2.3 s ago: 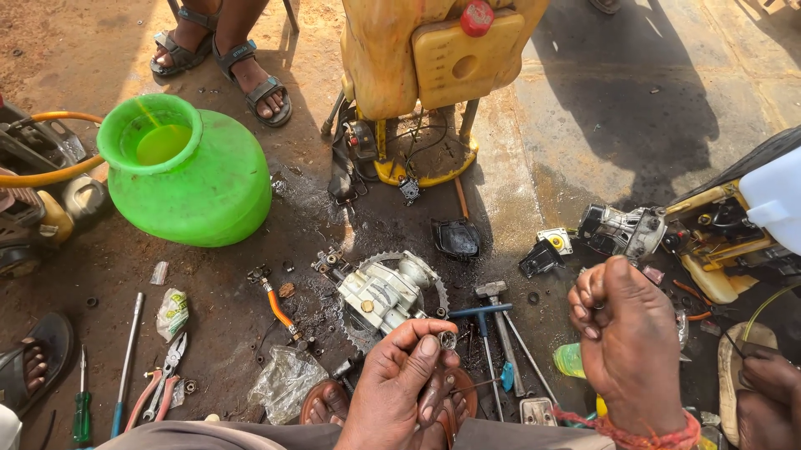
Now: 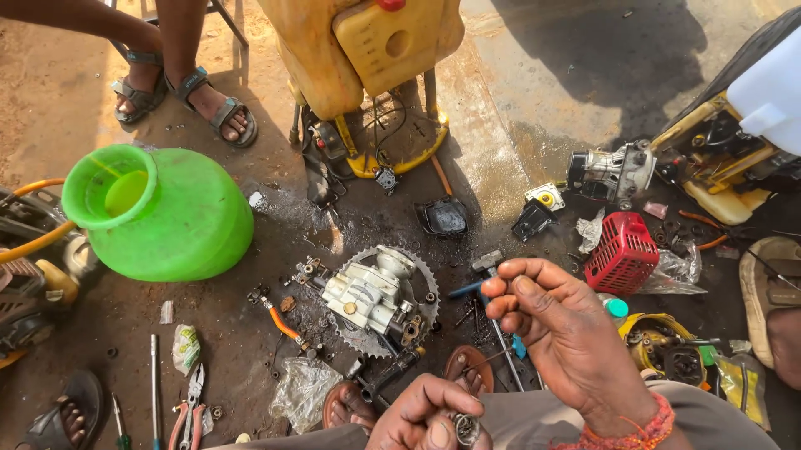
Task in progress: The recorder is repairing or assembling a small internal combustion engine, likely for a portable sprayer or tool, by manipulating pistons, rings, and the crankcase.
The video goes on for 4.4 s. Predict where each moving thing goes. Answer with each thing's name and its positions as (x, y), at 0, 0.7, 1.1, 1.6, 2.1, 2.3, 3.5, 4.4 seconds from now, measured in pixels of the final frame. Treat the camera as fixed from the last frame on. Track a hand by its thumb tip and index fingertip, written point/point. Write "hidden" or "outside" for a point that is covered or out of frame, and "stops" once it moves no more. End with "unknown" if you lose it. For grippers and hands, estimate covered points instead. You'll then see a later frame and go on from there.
small cylindrical metal valve part: (467, 429) (445, 384) (442, 380) (441, 381) (430, 379) (434, 378) (438, 387) (433, 365)
left hand: (445, 411)/(464, 407) (425, 379)/(439, 367) (426, 372)/(432, 371) (428, 369)/(430, 374) (410, 361)/(428, 362) (414, 364)/(425, 366) (413, 373)/(428, 368) (416, 347)/(438, 355)
right hand: (525, 282)/(507, 273) (478, 370)/(469, 354) (459, 384)/(454, 374) (452, 383)/(459, 384) (456, 372)/(463, 383) (449, 384)/(449, 379) (546, 288)/(541, 259) (471, 347)/(450, 320)

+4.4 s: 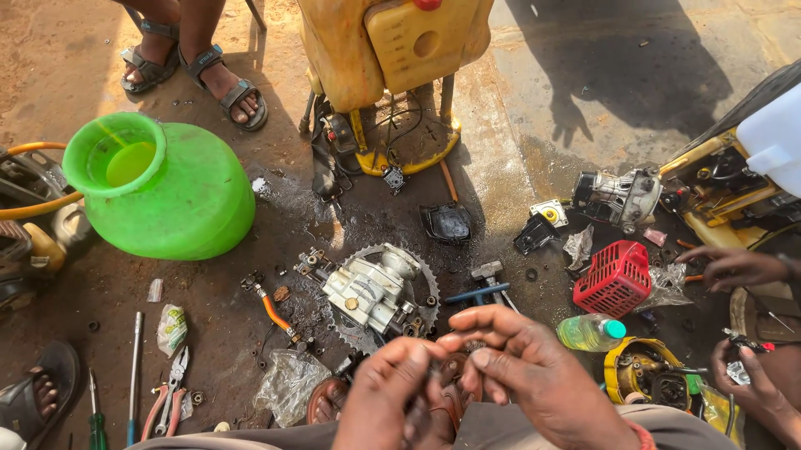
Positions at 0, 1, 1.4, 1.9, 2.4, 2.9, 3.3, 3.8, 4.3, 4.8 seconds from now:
small cylindrical metal valve part: (434, 369) hidden hidden (452, 375) hidden hidden hidden (442, 386) (444, 383) (454, 396)
small metal coil spring: (474, 346) (437, 354) hidden hidden hidden hidden hidden (479, 367) (481, 377) (496, 315)
left hand: (420, 349)/(440, 359) (434, 366)/(434, 348) (439, 370)/(448, 368) (440, 368)/(450, 371) (414, 350)/(426, 352) (411, 337)/(415, 342) (431, 348)/(442, 354) (420, 352)/(453, 369) (423, 353)/(444, 368) (442, 366)/(467, 375)
right hand: (476, 353)/(456, 325) (495, 334)/(490, 323) (446, 363)/(418, 340) (463, 389)/(456, 359) (545, 342)/(533, 325) (487, 429)/(469, 395) (458, 405)/(459, 362) (485, 380)/(482, 359) (489, 390)/(484, 370) (504, 329)/(495, 321)

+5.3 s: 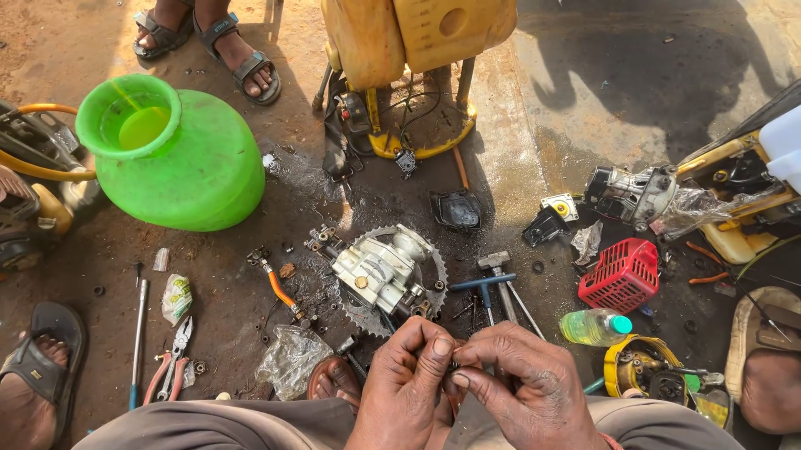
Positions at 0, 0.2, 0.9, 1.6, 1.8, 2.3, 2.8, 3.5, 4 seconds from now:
small cylindrical metal valve part: (452, 364) (451, 362) (456, 356) (461, 350) (458, 348) (453, 343) hidden hidden (469, 356)
small metal coil spring: (494, 315) (488, 322) (471, 341) hidden hidden hidden hidden hidden hidden
left hand: (444, 337)/(452, 351) (442, 336)/(457, 353) (427, 336)/(439, 333) (452, 371)/(454, 331) (453, 378)/(450, 346) (445, 353)/(446, 342) (379, 297)/(384, 290) (432, 337)/(435, 334) (454, 353)/(463, 344)
right hand: (462, 379)/(463, 357) (461, 373)/(463, 354) (482, 346)/(474, 306) (470, 337)/(469, 310) (467, 341)/(468, 307) (479, 325)/(471, 299) (640, 302)/(540, 231) (510, 342)/(520, 291) (489, 355)/(482, 342)

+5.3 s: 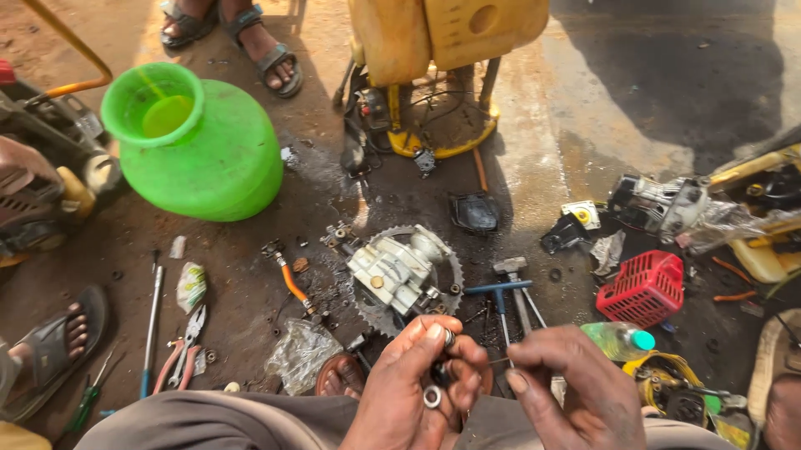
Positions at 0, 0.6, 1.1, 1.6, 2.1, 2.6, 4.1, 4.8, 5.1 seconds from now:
small cylindrical metal valve part: (448, 337) (476, 347) (497, 354) (501, 353) hidden hidden (460, 354) (466, 362) (460, 351)
left hand: (434, 326)/(454, 327) (452, 335)/(460, 332) (481, 350)/(485, 355) (482, 350)/(487, 354) (487, 364)/(485, 356) (483, 358)/(478, 350) (450, 332)/(459, 361) (451, 367)/(467, 363) (448, 357)/(447, 326)
right hand: (510, 374)/(513, 353) (486, 377)/(482, 364) (508, 360)/(506, 351) (514, 359)/(512, 342) (516, 373)/(510, 353) (508, 364)/(501, 348) (467, 367)/(472, 349) (475, 369)/(482, 344) (477, 357)/(481, 321)

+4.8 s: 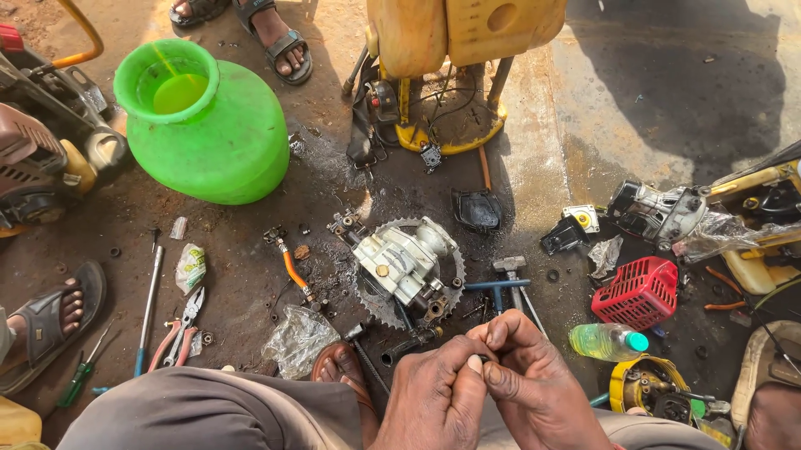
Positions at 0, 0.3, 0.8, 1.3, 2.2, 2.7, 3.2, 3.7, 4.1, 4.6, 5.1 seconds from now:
small cylindrical metal valve part: (483, 360) (477, 349) (498, 337) (496, 349) (489, 346) (490, 339) (487, 347) (478, 334) (530, 301) (442, 318) (471, 297)
left hand: (470, 364)/(486, 361) (468, 354)/(467, 323) (491, 342)/(480, 348) (482, 360)/(465, 361) (484, 371)/(475, 326) (482, 349)/(479, 330) (485, 356)/(482, 336) (469, 339)/(475, 332) (348, 274)/(335, 249) (406, 302)/(400, 295) (423, 320)/(418, 327)
right hand: (492, 368)/(498, 343) (491, 356)/(495, 321) (522, 342)/(515, 328) (508, 345)/(497, 338) (503, 348)/(496, 331) (505, 348)/(501, 329) (503, 349)/(501, 342) (493, 360)/(487, 321) (526, 312)/(521, 290) (438, 329)/(437, 310) (467, 309)/(463, 291)

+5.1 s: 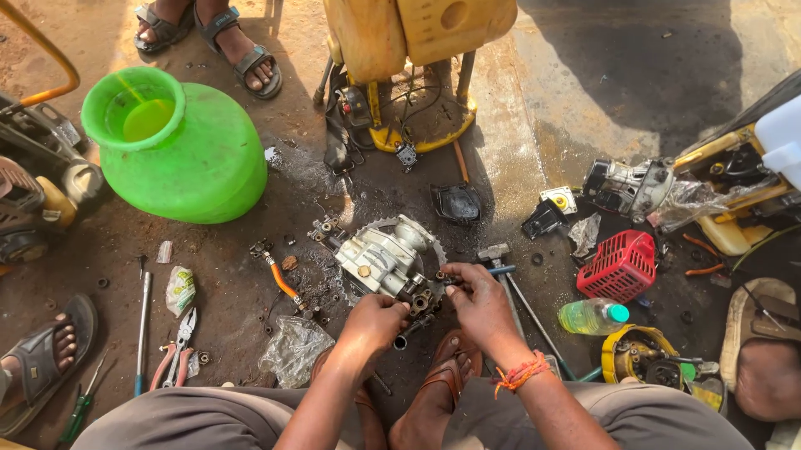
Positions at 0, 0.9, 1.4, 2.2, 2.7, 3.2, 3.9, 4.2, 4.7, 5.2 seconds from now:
small cylindrical metal valve part: (451, 280) (432, 304) (431, 311) (426, 314) hidden hidden hidden hidden hidden hidden
left hand: (407, 307)/(404, 315) (413, 322)/(401, 317) (411, 320)/(403, 315) (418, 316)/(406, 310) (421, 318)/(407, 316) (432, 317)/(403, 315) stops
right hand: (448, 291)/(443, 275) (437, 301)/(444, 293) (437, 306)/(438, 303) (434, 305)/(430, 302) (426, 304)/(421, 295) (439, 304)/(427, 295) (437, 301)/(433, 298) (441, 300)/(432, 295) (441, 302)/(432, 294) (442, 303)/(427, 290)

